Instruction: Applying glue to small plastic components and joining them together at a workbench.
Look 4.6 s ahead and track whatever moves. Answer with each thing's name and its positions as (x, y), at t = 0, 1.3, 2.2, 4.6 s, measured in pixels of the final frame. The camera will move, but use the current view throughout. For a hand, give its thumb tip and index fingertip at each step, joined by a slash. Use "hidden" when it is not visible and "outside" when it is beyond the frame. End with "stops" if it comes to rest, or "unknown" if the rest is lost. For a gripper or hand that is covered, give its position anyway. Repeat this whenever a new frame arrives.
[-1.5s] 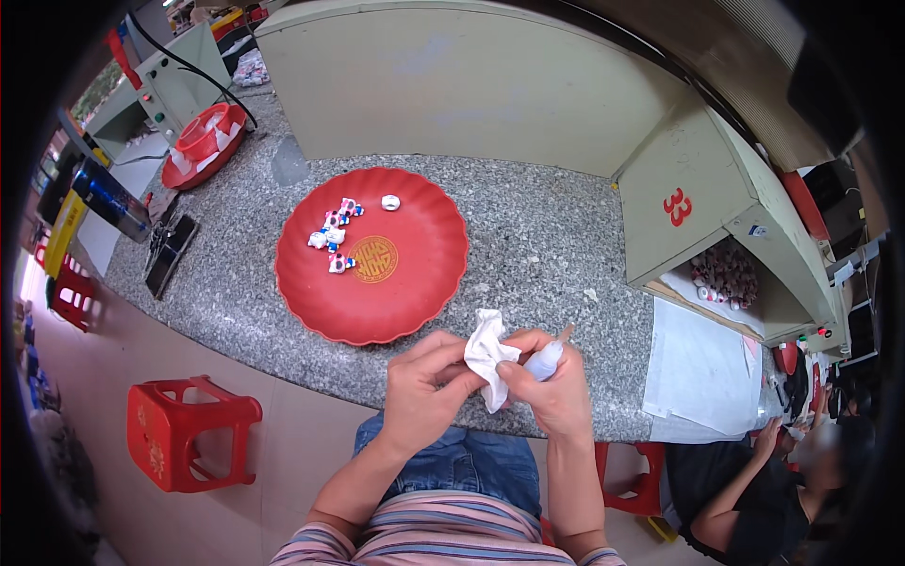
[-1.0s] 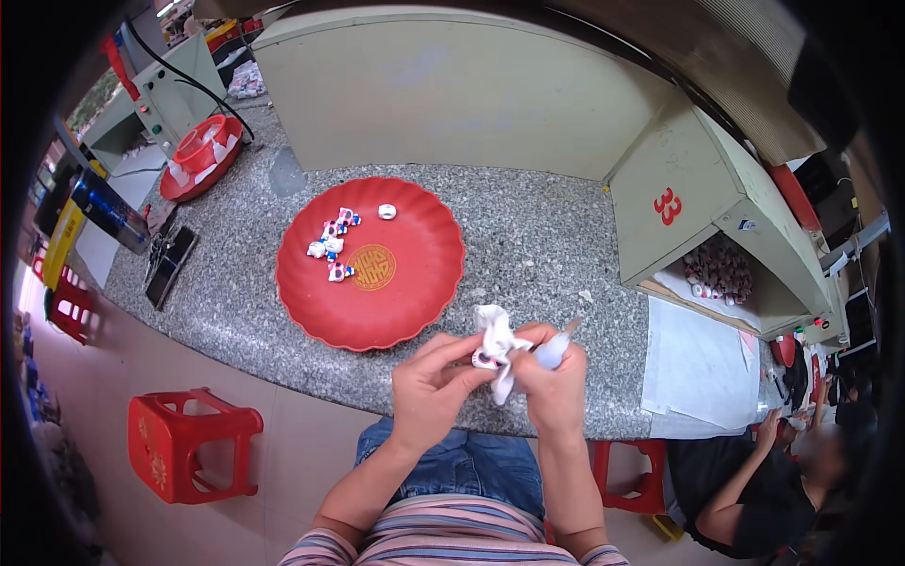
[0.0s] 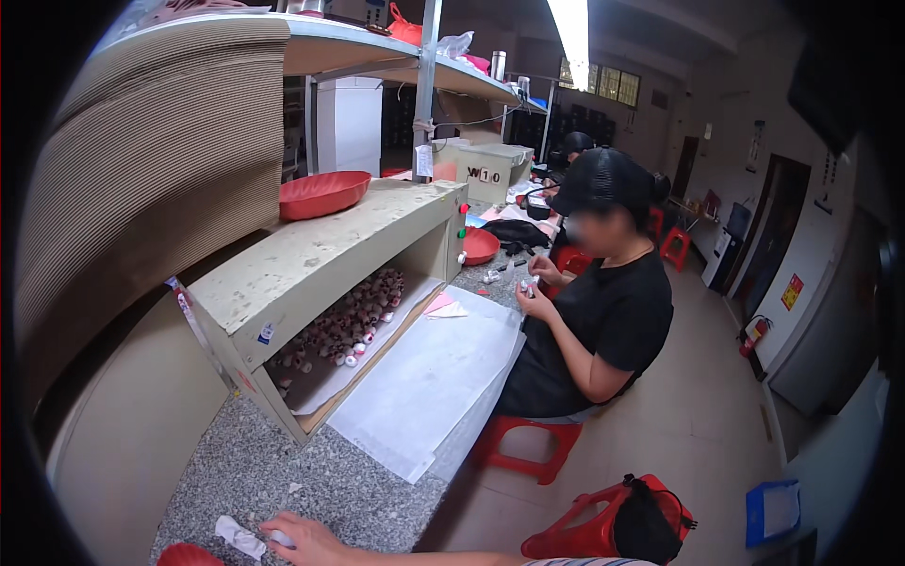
small glue bottle: (281, 538) (405, 501) (406, 501) (362, 534)
white and pink toy figurine: hidden hidden (359, 412) (337, 547)
left hand: outside (347, 405)/(341, 391) (348, 420)/(346, 402) outside
right hand: (274, 543)/(265, 527) (381, 500)/(380, 487) (385, 501)/(383, 491) (340, 551)/(337, 540)

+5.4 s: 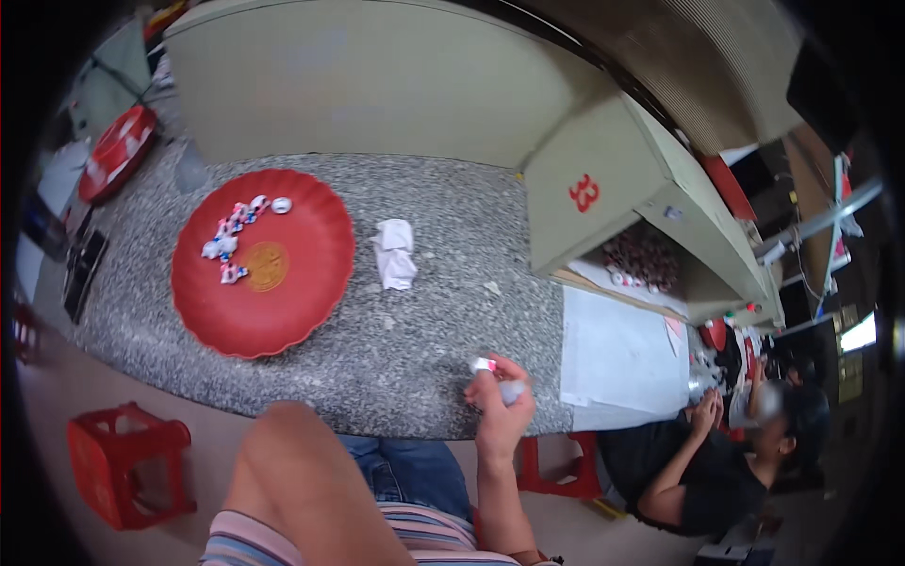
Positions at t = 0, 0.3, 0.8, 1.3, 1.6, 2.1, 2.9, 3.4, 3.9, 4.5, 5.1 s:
small glue bottle: (511, 392) (519, 401) (516, 405) (512, 409) (489, 408) (508, 401) (507, 391) (491, 389) (519, 383) (648, 394) (521, 451)
white and pink toy figurine: (484, 365) (496, 376) (493, 378) (490, 380) (469, 383) (488, 372) (445, 355) (433, 379) (449, 378) (489, 360) (470, 363)
left hand: outside/(577, 462) outside/(463, 382) unknown
right hand: (477, 372)/(486, 358) (492, 381)/(497, 368) (479, 346)/(475, 347) (481, 383)/(494, 373) (467, 386)/(480, 376) (485, 376)/(496, 367) (488, 387)/(506, 359) (476, 394)/(487, 371) (508, 388)/(521, 361) (636, 396)/(648, 382) (500, 439)/(526, 420)

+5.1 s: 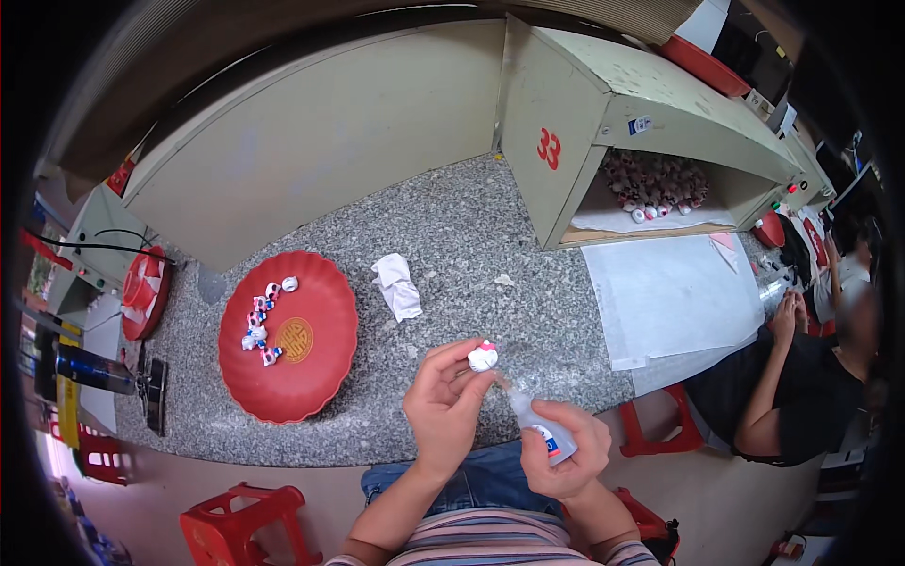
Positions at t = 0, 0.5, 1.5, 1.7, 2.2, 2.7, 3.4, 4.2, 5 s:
small glue bottle: (546, 433) (541, 434) (533, 436) (536, 434) (544, 430) (545, 429) (547, 427) (543, 429) (532, 413)
white and pink toy figurine: (482, 357) (477, 358) (475, 357) (473, 356) (473, 355) (474, 358) (471, 357) (471, 359) (459, 357)
left hand: (487, 373)/(470, 341) (483, 374)/(466, 344) (482, 374)/(466, 346) (480, 374)/(467, 346) (477, 372)/(463, 340) (479, 377)/(465, 341) (477, 375)/(464, 340) (476, 377)/(465, 344) (465, 376)/(452, 344)

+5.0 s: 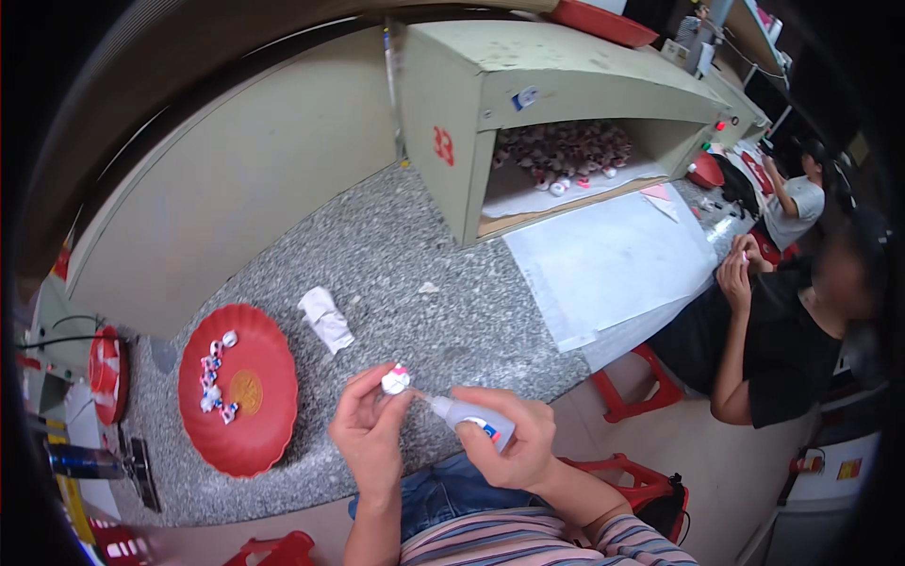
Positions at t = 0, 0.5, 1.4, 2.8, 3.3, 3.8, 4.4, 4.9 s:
small glue bottle: (477, 422) (612, 209) (544, 328) (461, 409) (462, 406) (457, 406) (471, 402) (463, 393)
white and pink toy figurine: (396, 379) (388, 383) (442, 382) (408, 409) (410, 408) (405, 405) (423, 413) (417, 408)
small pink plastic piece: (583, 183) (583, 183) (483, 357) hidden hidden hidden hidden hidden
left hand: (407, 397)/(386, 368) (402, 396)/(380, 368) (444, 402)/(427, 368) (405, 424)/(394, 399) (406, 422)/(396, 399) (403, 420)/(393, 392) (419, 431)/(400, 399) (419, 422)/(408, 400)
right hand: (463, 423)/(463, 392) (600, 207)/(600, 200) (504, 348)/(498, 341) (417, 418)/(412, 401) (421, 418)/(413, 400) (416, 415)/(410, 401) (428, 420)/(424, 401) (426, 409)/(422, 397)

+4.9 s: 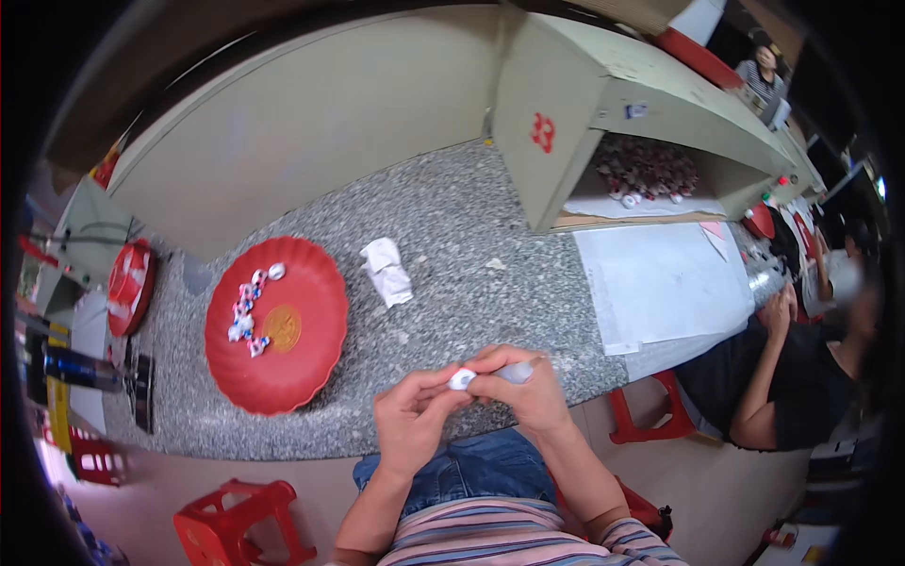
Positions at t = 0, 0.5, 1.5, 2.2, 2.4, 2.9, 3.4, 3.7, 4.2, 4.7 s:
small glue bottle: (515, 372) (548, 350) (599, 346) (528, 401) (505, 408) (479, 404) (481, 401) (493, 393) (483, 402) (503, 381)
white and pink toy figurine: (461, 379) (301, 311) (269, 291) stops
white and pink toy figurine: hidden hidden (612, 207) (477, 381) (455, 387) (440, 390) (442, 385) (445, 383) stops
left hand: (463, 393)/(457, 369) (325, 330)/(309, 307) (609, 216)/(607, 201) (473, 387)/(479, 358) (452, 396)/(455, 366) (436, 393)/(436, 370) (440, 387)/(440, 366) (446, 388)/(443, 365) stops
right hand: (475, 381)/(473, 368) (514, 341)/(518, 333) (582, 325)/(585, 329) (490, 389)/(488, 364) (468, 392)/(467, 372) (453, 379)/(451, 370) (454, 379)/(455, 372) (462, 376)/(459, 369) (458, 379)/(462, 372) (465, 383)/(462, 371)

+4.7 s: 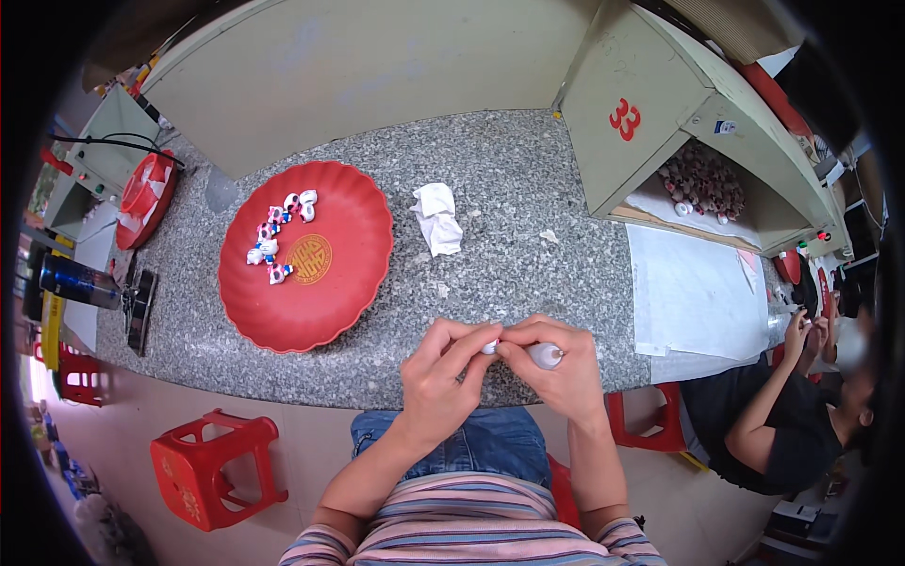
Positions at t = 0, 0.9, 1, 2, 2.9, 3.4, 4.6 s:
small glue bottle: (544, 355) (504, 351) (504, 349) (562, 374) (578, 373) (583, 444) (575, 437)
white and pink toy figurine: (491, 345) (458, 340) (461, 340) (496, 354) (482, 374) (469, 380) (475, 375)
left hand: (485, 346)/(496, 324) (470, 353)/(475, 329) (465, 351)/(469, 329) (487, 361)/(496, 327) (475, 383)/(478, 364) (460, 390)/(470, 394) (461, 387)/(474, 392)
right hand: (505, 350)/(505, 336) (481, 349)/(489, 339) (472, 349)/(481, 336) (523, 378)/(539, 343) (561, 384)/(573, 349) (558, 441)/(575, 408) (553, 436)/(565, 405)

